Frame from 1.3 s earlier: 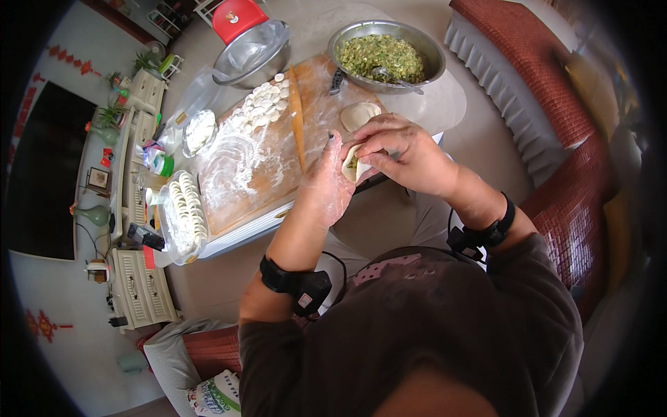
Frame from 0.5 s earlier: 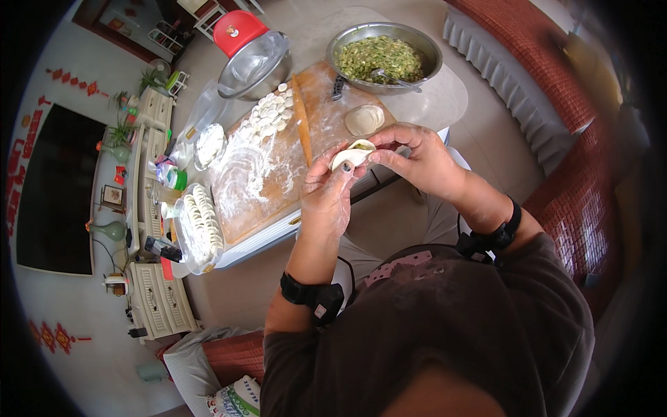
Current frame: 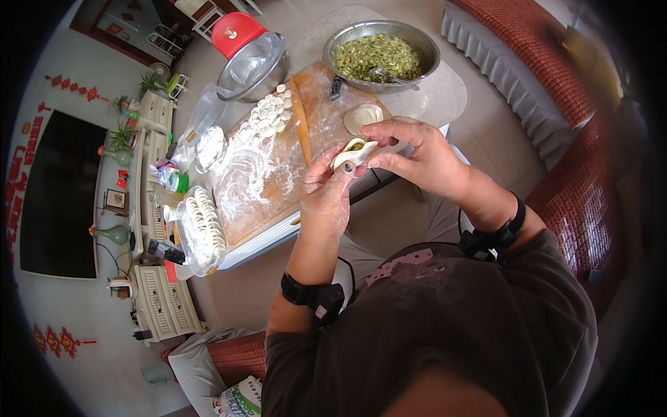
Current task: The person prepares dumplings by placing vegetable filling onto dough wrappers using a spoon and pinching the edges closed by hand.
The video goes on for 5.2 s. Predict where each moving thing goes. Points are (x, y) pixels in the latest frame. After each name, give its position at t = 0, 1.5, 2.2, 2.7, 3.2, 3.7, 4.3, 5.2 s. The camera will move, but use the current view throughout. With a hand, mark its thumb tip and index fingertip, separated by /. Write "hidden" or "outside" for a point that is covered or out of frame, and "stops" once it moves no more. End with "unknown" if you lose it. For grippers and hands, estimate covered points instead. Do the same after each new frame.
white dumpling: (354, 154) (355, 168) (351, 167) (349, 163) (349, 159) (350, 157) (355, 161) (363, 163)
left hand: (346, 163)/(342, 143) (341, 162)/(342, 154) (336, 159)/(344, 152) (327, 159)/(345, 149) (324, 157)/(341, 145) (360, 164)/(363, 153) (359, 168)/(359, 154) (361, 170)/(358, 157)
right hand: (377, 157)/(371, 140) (357, 158)/(352, 154) (351, 155)/(347, 152) (352, 150)/(351, 148) (353, 144)/(352, 143) (359, 147)/(353, 140) (360, 148)/(361, 146) (355, 139)/(357, 144)

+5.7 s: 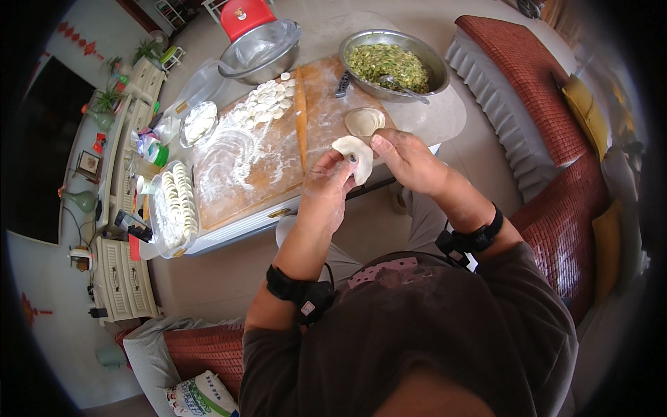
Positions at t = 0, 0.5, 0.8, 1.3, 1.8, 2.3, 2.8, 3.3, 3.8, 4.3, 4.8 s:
white dumpling: (357, 155) (348, 149) (345, 148) (345, 147) (348, 156) (353, 157) (348, 149) (312, 154) (181, 224) stops
left hand: (352, 157)/(355, 147) (343, 154)/(341, 142) (341, 155)/(337, 141) (339, 155)/(334, 142) (353, 162)/(334, 137) (358, 165)/(333, 133) (358, 157)/(343, 136) (307, 165)/(300, 144) (182, 226)/(174, 221) (182, 225)/(179, 219) (184, 223)/(180, 215)
right hand: (375, 144)/(378, 149) (368, 157)/(367, 158) (374, 149)/(371, 154) (378, 145)/(374, 157) (368, 148)/(360, 135) (361, 171)/(352, 129) (355, 157)/(343, 125) (342, 163)/(322, 127) (381, 162)/(364, 141) unknown

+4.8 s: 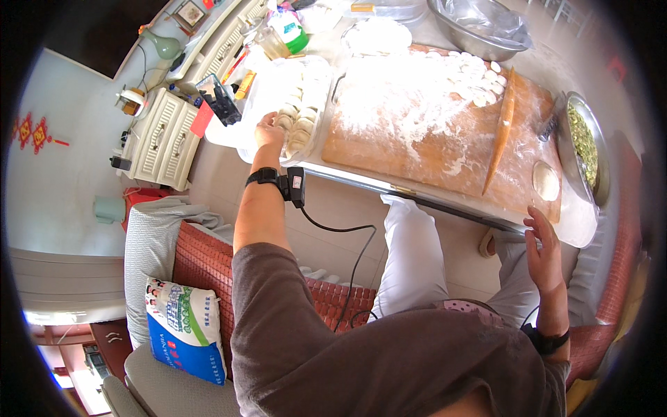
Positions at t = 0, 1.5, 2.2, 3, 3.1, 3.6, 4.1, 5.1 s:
round dough wrapper / dumpling: (546, 181) (528, 177) (527, 189) (528, 193) (531, 189) (559, 153) (567, 151) (567, 137)
metal spoon: (589, 192) (589, 192) (589, 173) (584, 173) (585, 175) (601, 181) (605, 186) (604, 181)
left hand: (281, 126)/(281, 115) (523, 173)/(524, 167) (532, 184)/(533, 177) (532, 183)/(534, 179) (535, 176)/(538, 174) (563, 144)/(566, 145) (570, 138)/(576, 140) (567, 128)/(576, 128)
right hand: (531, 234)/(533, 209) (562, 214)/(567, 210) (587, 184)/(590, 172) (587, 182)/(584, 179) (593, 182)/(588, 181) (608, 194)/(603, 190) (606, 209)/(602, 199) (596, 226)/(603, 207)

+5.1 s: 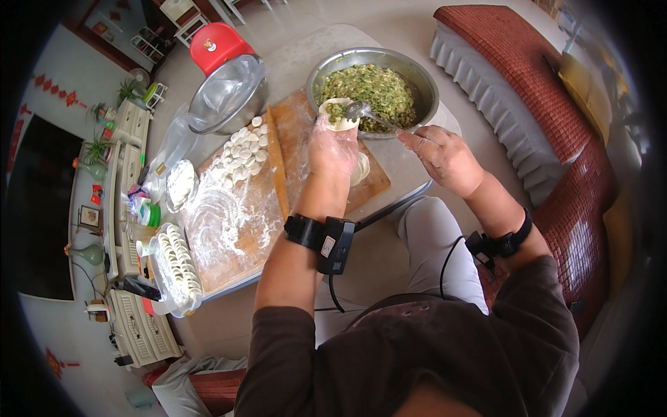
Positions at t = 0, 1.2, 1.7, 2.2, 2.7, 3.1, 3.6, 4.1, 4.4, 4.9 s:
round dough wrapper / dumpling: (339, 114) (331, 98) (328, 107) (341, 169) (349, 235) (345, 250) (345, 245) (340, 244) (344, 247) (352, 251)
metal spoon: (375, 118) (400, 107) (395, 108) (408, 122) stops
left hand: (321, 114)/(334, 99) (307, 97)/(325, 85) (303, 106)/(322, 93) (332, 158)/(338, 145) (338, 215)/(355, 200) (311, 228)/(348, 210) (345, 250)/(335, 220) (329, 256)/(323, 235) (333, 257)/(327, 237) (341, 256)/(336, 232)
right hand: (422, 153)/(404, 133) (431, 130)/(419, 117) (427, 132)/(415, 118) (390, 185)/(376, 172) (367, 233)/(355, 229) (358, 237)/(350, 229) (357, 237)/(353, 230) (370, 242)/(365, 225) (375, 243)/(369, 232) (374, 243)/(367, 235)

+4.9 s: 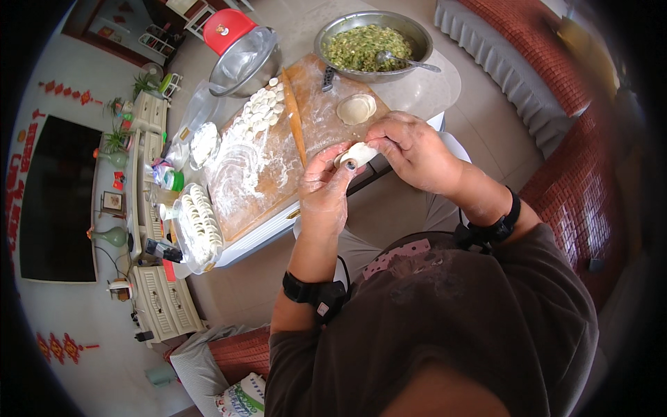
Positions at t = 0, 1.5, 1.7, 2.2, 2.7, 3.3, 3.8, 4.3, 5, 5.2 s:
round dough wrapper / dumpling: (357, 155) (358, 151) (358, 152) (362, 153) (361, 152) (366, 156) (370, 158) stops
left hand: (348, 162)/(343, 141) (349, 159)/(341, 141) (349, 159)/(344, 140) (353, 151)/(348, 136) (364, 157)/(363, 142) (365, 164)/(359, 147) (367, 163)/(362, 147) (362, 162)/(358, 146) stops
right hand: (376, 143)/(369, 137) (371, 140)/(365, 135) (368, 144)/(359, 134) (366, 143)/(363, 138) (366, 137)/(358, 129) (370, 138)/(364, 136) (369, 140)/(367, 136) (365, 134)/(361, 136) (370, 143)/(376, 145) (368, 146)/(373, 149)

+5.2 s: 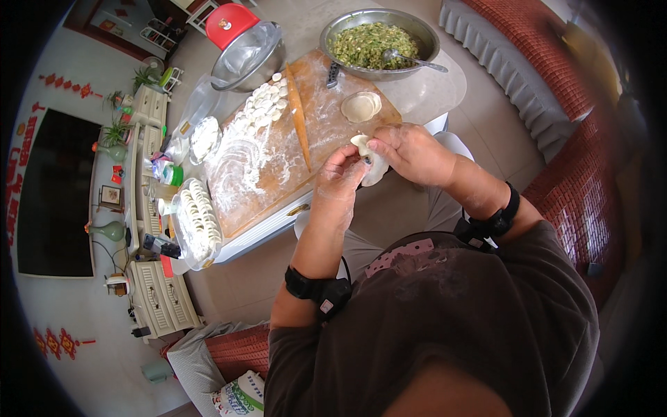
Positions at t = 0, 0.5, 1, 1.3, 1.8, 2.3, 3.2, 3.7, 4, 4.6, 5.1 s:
round dough wrapper / dumpling: (373, 161) (363, 153) (355, 148) (354, 150) (351, 147) (353, 143) (362, 157) (355, 162) (356, 151) (349, 146) (267, 166)
left hand: (365, 162)/(362, 146) (358, 156)/(355, 142) (351, 152)/(344, 140) (350, 155)/(344, 141) (346, 153)/(337, 140) (345, 153)/(336, 139) (372, 164)/(342, 130) (372, 164)/(334, 127) (359, 158)/(341, 132) (359, 156)/(341, 127) (275, 176)/(262, 159)
right hand: (375, 144)/(379, 148) (377, 141)/(379, 146) (378, 142)/(381, 147) (374, 146)/(378, 150) (377, 145)/(383, 152) (379, 142)/(367, 135) (368, 147)/(354, 143) (363, 172)/(345, 138) (372, 163)/(354, 129) (364, 150)/(348, 116) (356, 154)/(334, 124)

